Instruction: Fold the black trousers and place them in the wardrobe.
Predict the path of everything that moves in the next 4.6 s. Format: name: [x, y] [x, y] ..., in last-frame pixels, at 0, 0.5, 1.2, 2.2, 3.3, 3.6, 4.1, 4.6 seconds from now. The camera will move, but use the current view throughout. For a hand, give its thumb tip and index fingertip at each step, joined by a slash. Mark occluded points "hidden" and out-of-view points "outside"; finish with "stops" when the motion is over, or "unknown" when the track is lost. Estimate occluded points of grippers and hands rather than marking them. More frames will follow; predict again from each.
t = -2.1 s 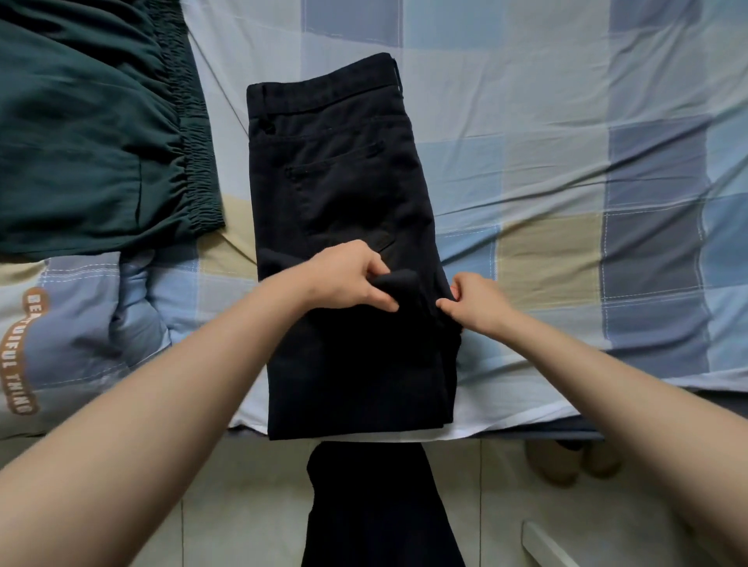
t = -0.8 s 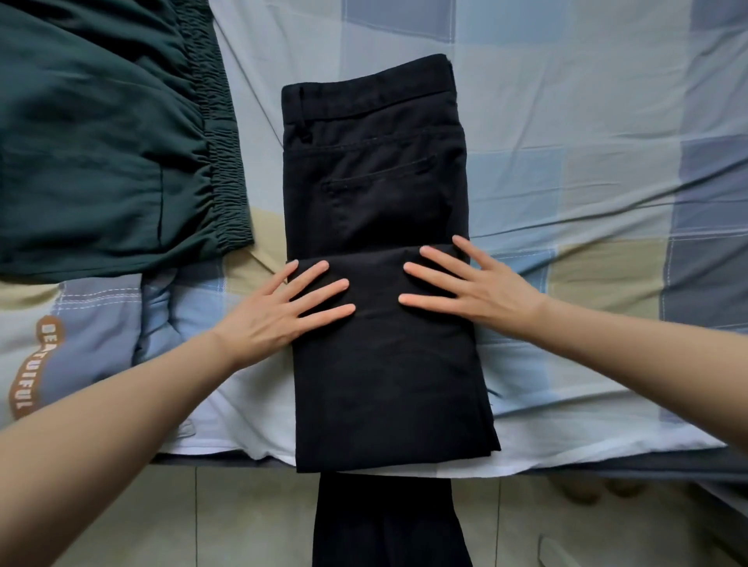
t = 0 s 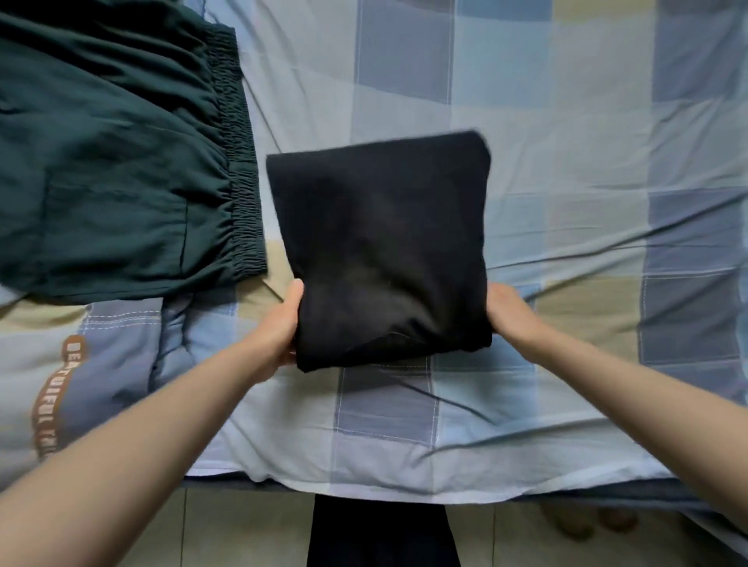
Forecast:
black trousers: [386, 251] [390, 278] [388, 317] hidden hidden hidden hidden hidden
left hand: [300, 279]/[325, 305] [313, 317]/[322, 313] [331, 333]/[295, 305] unknown
right hand: [466, 277]/[463, 300] [483, 288]/[473, 306] [446, 331]/[470, 284] unknown

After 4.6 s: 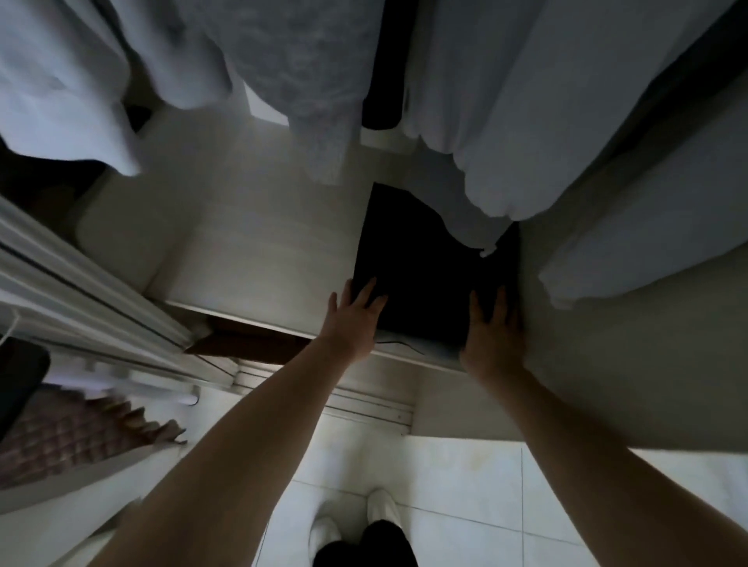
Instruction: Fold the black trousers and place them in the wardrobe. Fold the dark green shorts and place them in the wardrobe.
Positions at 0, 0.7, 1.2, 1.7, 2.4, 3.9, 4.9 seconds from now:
left hand: [370, 334]/[383, 291] [357, 348]/[385, 305] [356, 382]/[368, 334] [286, 546]/[288, 497] unknown
right hand: [464, 346]/[475, 291] [458, 368]/[459, 312] [430, 393]/[434, 336] [343, 512]/[326, 454] unknown

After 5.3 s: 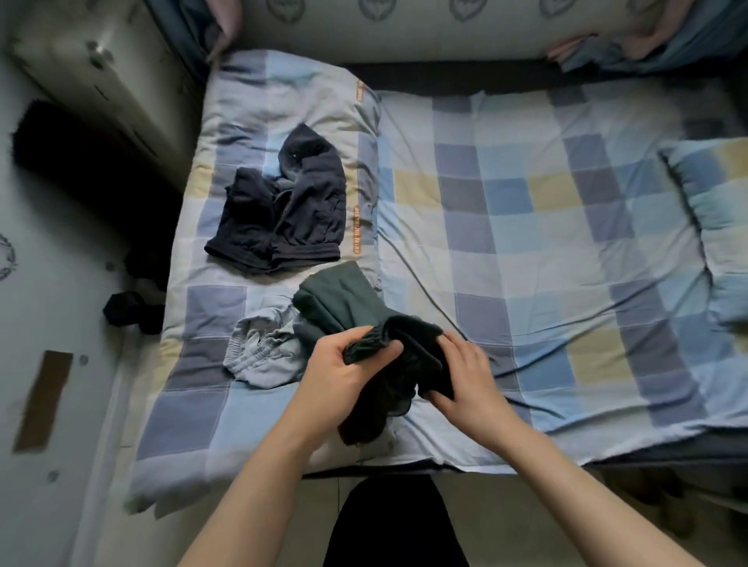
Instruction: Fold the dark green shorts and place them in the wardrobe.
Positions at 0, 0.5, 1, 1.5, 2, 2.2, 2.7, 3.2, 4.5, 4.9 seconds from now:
dark green shorts: [368, 345] [307, 432] [410, 434] [734, 401] outside outside [736, 438] [538, 376] [490, 341] [484, 335]
left hand: [402, 346]/[399, 355] [230, 321]/[232, 323] [282, 323]/[345, 320] [466, 265]/[476, 268] [520, 304]/[543, 292] [513, 340]/[533, 320] [508, 313]/[519, 315] [447, 309]/[443, 310] [522, 388]/[516, 381] [545, 357]/[543, 360]
right hand: [424, 387]/[432, 334] [507, 447]/[466, 436] [648, 438]/[677, 423] outside outside outside outside [599, 302]/[596, 306] [620, 376]/[622, 376] [567, 364]/[556, 363]

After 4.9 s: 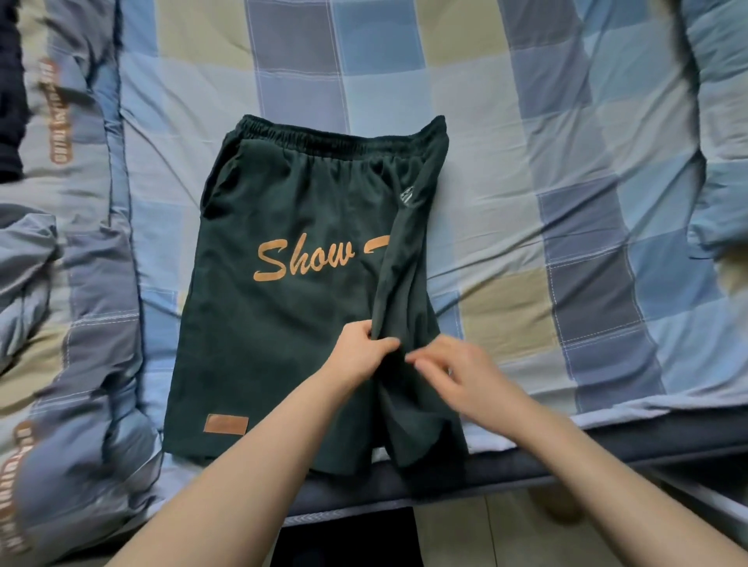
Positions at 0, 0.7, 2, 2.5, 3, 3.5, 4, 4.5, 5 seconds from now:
dark green shorts: [321, 298] [288, 303] [265, 296] [280, 295] [285, 291] [291, 308] [285, 311] [274, 302] [271, 298]
left hand: [397, 341]/[398, 344] [268, 408]/[285, 404] [164, 370]/[164, 374] [185, 396]/[194, 392] [208, 430]/[208, 429] [206, 462]/[208, 401] [398, 422]/[372, 398] [330, 442]/[330, 444] [184, 432]/[223, 412]
right hand: [417, 363]/[403, 358] [361, 152]/[366, 155] [340, 312]/[340, 327] [360, 370]/[359, 363] [373, 402]/[375, 397] [443, 448]/[448, 462] [383, 362]/[398, 360] [319, 342]/[328, 348] [360, 400]/[327, 394]

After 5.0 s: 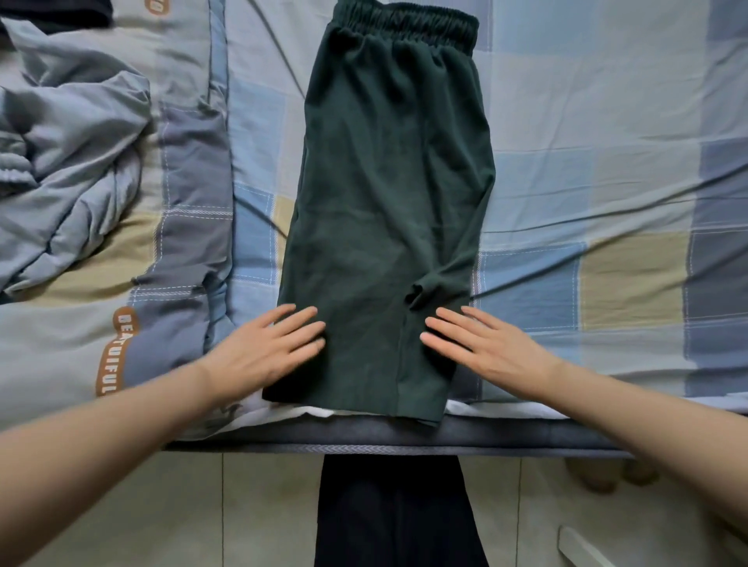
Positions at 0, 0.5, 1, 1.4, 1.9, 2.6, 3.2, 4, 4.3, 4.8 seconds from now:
dark green shorts: [386, 216] [389, 214] [402, 190] [415, 271] [413, 265] [434, 212] [409, 220] [416, 251] [441, 307] hidden
left hand: [282, 346]/[317, 332] [282, 320]/[334, 315] [310, 276]/[307, 297] [325, 348]/[322, 367] [330, 338]/[371, 332] [330, 187]/[329, 185] [310, 211]/[313, 238] [341, 253]/[316, 207] [343, 290]/[330, 245] unknown
right hand: [473, 343]/[431, 331] [450, 337]/[422, 330] [489, 279]/[481, 300] [510, 356]/[511, 376] [512, 321]/[462, 319] [528, 210]/[514, 202] [507, 192]/[507, 191] [476, 258]/[489, 210] [531, 307]/[539, 260] unknown

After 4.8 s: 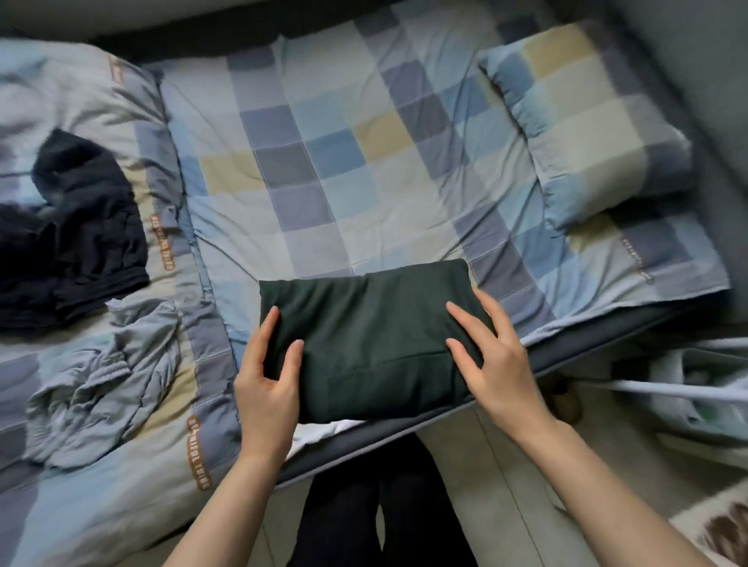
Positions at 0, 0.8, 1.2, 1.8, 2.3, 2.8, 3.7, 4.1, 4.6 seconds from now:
dark green shorts: [372, 341] outside outside outside hidden outside outside outside outside
left hand: [296, 342]/[275, 309] outside outside outside unknown
right hand: [452, 342]/[452, 306] outside outside unknown

